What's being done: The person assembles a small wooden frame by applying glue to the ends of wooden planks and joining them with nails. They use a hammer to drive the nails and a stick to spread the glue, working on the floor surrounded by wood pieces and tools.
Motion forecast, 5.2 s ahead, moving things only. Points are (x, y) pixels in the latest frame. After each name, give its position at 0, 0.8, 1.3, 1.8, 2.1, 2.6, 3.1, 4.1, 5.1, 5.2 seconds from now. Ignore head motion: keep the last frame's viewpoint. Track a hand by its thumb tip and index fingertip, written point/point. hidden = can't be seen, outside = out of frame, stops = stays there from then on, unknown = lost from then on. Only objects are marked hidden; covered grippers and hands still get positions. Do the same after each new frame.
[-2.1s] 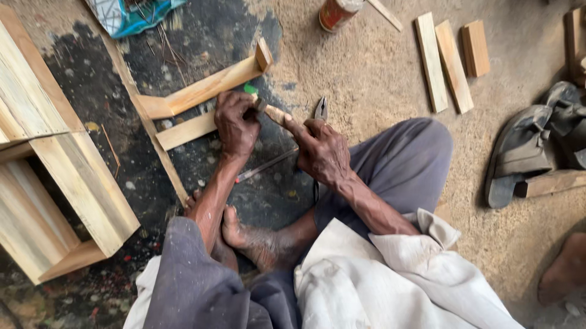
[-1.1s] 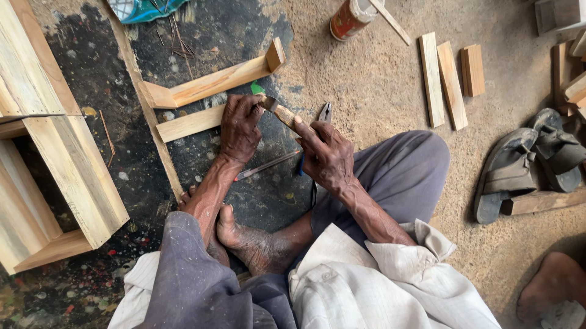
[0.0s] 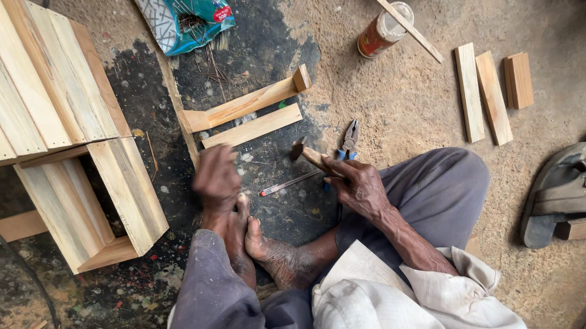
wooden-handled hammer: (320, 161) (313, 157) (313, 151) (298, 169) (299, 169) (298, 168) (298, 166) (241, 146) stops
left hand: (229, 152)/(231, 148) (194, 75)/(195, 72) (162, 140)/(165, 127) (192, 153)/(191, 149) (195, 154)/(193, 152) (199, 153)/(197, 150) (200, 153)/(198, 150) (199, 155)/(188, 149) (201, 154)/(187, 146) (202, 150)/(189, 147)
right hand: (329, 180)/(325, 158) (312, 175)/(308, 151) (309, 174)/(307, 151) (291, 194)/(290, 169) (293, 193)/(291, 167) (292, 192)/(290, 167) (293, 192)/(291, 167) (243, 178)/(224, 163) (236, 181)/(214, 166) (248, 179)/(224, 160)

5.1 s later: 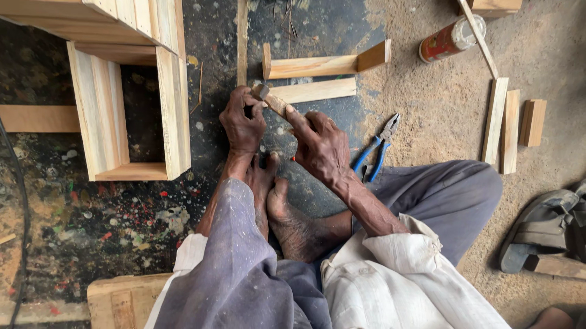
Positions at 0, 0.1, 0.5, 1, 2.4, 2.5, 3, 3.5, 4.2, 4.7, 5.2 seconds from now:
wooden-handled hammer: (284, 110) (284, 110) (294, 110) (286, 111) (333, 149) (340, 148) (346, 151) stops
thin wooden glue stick: (476, 32) (476, 32) (476, 32) (476, 32) (476, 32) (476, 32) (480, 47) (550, 42) (521, 51) (508, 41) (555, 61)
left hand: (256, 102)/(249, 88) (258, 98)/(250, 90) (264, 107)/(252, 93) (259, 99)/(252, 98) (256, 112)/(250, 106) (253, 115)/(248, 109) (247, 112)/(235, 101) (251, 98)/(236, 85) (252, 109)/(234, 99) (255, 120)/(239, 105) (251, 121)/(238, 114)
right hand: (294, 130)/(288, 107) (300, 135)/(288, 109) (301, 131)/(299, 106) (303, 134)/(288, 110) (341, 165)/(344, 138) (366, 158)/(369, 133) (468, 87)/(497, 53) (546, 88)/(544, 76) (516, 51)/(520, 56) (507, 41)/(506, 47) (567, 64)/(558, 69)

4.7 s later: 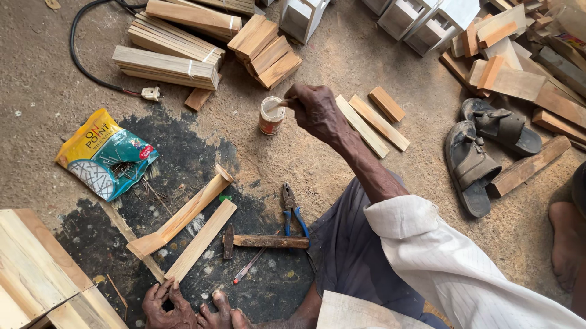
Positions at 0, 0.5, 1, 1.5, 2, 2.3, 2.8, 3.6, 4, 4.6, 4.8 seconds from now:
U-shaped wooden frame piece: (185, 215) (185, 215) (185, 215) (185, 215) (185, 215) (185, 215) (184, 201) stops
thin wooden glue stick: (282, 103) (313, 99) (320, 99) (317, 106) (305, 107) (218, 190) (172, 216) (170, 219) (165, 212) stops
left hand: (176, 277)/(153, 277) (174, 280)/(159, 284) (174, 280)/(160, 283) (174, 280)/(160, 283) (179, 282)/(156, 286) (166, 262)/(124, 261) (156, 239)/(131, 231) (155, 238)/(135, 229) stops
right hand: (286, 99)/(291, 102) (329, 89)/(328, 93) (343, 88)/(340, 93) (343, 97)/(339, 101) (342, 106)/(336, 110) (259, 169)/(256, 173) (211, 189)/(210, 196) (207, 190)/(206, 197) (202, 187)/(201, 193) (205, 186)/(203, 193) (207, 185)/(205, 191)

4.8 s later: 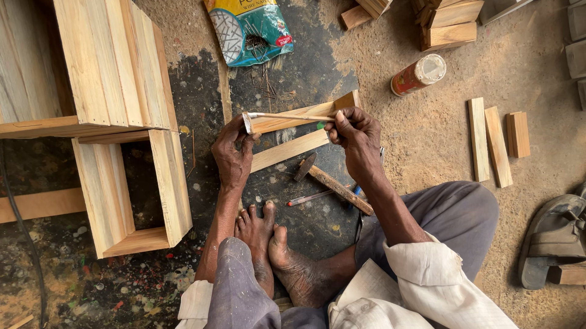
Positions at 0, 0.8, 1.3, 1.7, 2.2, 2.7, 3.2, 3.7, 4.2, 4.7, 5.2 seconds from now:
wooden-handled hammer: (335, 186) (335, 186) (335, 186) (335, 186) (335, 186) (335, 186) (335, 186) (335, 186) (335, 186) (333, 185) (374, 143)
U-shaped wooden frame piece: (299, 116) (297, 119) (296, 120) (296, 120) (296, 120) (296, 119) (292, 122) (290, 123) (289, 123) (291, 125) (285, 122)
thin wooden glue stick: (295, 116) (393, 113) (390, 115) (390, 112) (393, 111) (395, 116) (448, 73) (436, 70) (451, 77) stops
left hand: (257, 133)/(246, 116) (254, 134)/(248, 120) (255, 135)/(247, 122) (255, 135)/(248, 121) (255, 135)/(249, 121) (254, 135)/(248, 121) (254, 136)/(248, 123) (254, 136)/(247, 123) (260, 137)/(247, 122) (311, 135)/(316, 113) (321, 120)/(329, 106)
right hand: (338, 115)/(331, 120) (432, 127)/(424, 124) (427, 131)/(421, 128) (428, 129)/(424, 124) (433, 130)/(428, 126) (432, 134)/(428, 129) (470, 100)/(468, 92) (452, 102)/(470, 87) (364, 132)/(368, 110) (332, 197)/(336, 173) (371, 155)/(380, 135)

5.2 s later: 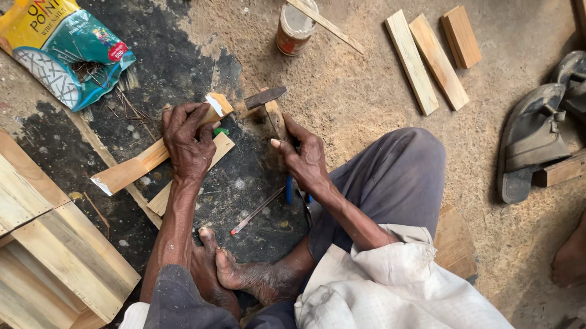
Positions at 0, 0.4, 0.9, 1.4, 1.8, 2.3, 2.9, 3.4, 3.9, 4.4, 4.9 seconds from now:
wooden-handled hammer: (278, 126) (264, 128) (265, 130) (281, 128) (269, 125) (267, 124) (267, 107) (289, 151) (277, 165) (282, 172) (281, 168)
flat pale wooden plank: (197, 169) (197, 169) (197, 169) (197, 169) (197, 169) (197, 169) (197, 169) (197, 169) (197, 170) (169, 153) (165, 141)
U-shaped wooden frame piece: (160, 151) (161, 149) (160, 148) (159, 148) (164, 145) (164, 144) (171, 137) (166, 142) (176, 143) stops
left hand: (210, 123)/(208, 106) (212, 121)/(206, 104) (211, 120)/(206, 104) (218, 121)/(200, 95) (222, 111)/(207, 81) (222, 110)/(206, 79) (229, 106)/(200, 72) (215, 128)/(185, 104) (187, 197)/(183, 179) (152, 189)/(144, 169) (158, 173)/(147, 147)
right hand: (276, 145)/(280, 116) (263, 142)/(272, 115) (261, 146)/(271, 118) (273, 138)/(283, 112) (262, 141)/(274, 113) (264, 141)/(274, 115) (261, 127)/(268, 98) (281, 169)/(283, 132) (280, 184)/(267, 152) (277, 192)/(269, 162) (278, 190)/(269, 160)

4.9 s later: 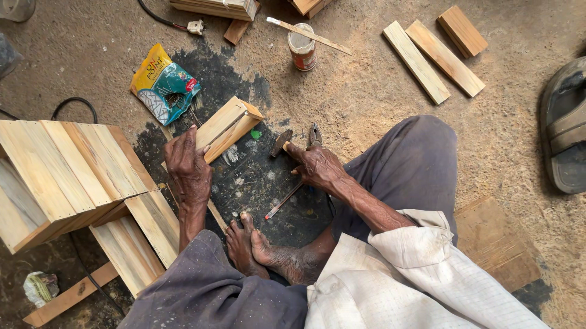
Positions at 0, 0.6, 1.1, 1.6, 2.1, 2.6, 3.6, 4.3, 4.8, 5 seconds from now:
left hand: (202, 150)/(193, 127) (208, 148)/(198, 126) (252, 116)/(230, 88) (248, 109)/(235, 89) stops
right hand: (296, 172)/(288, 146) (296, 171)/(288, 142) (262, 120)/(250, 89) (247, 115)/(240, 96) (247, 112)/(238, 94) (247, 115)/(240, 95) (249, 111)/(239, 91) (249, 110)/(240, 92) (252, 111)/(240, 90) (257, 119)/(241, 94)

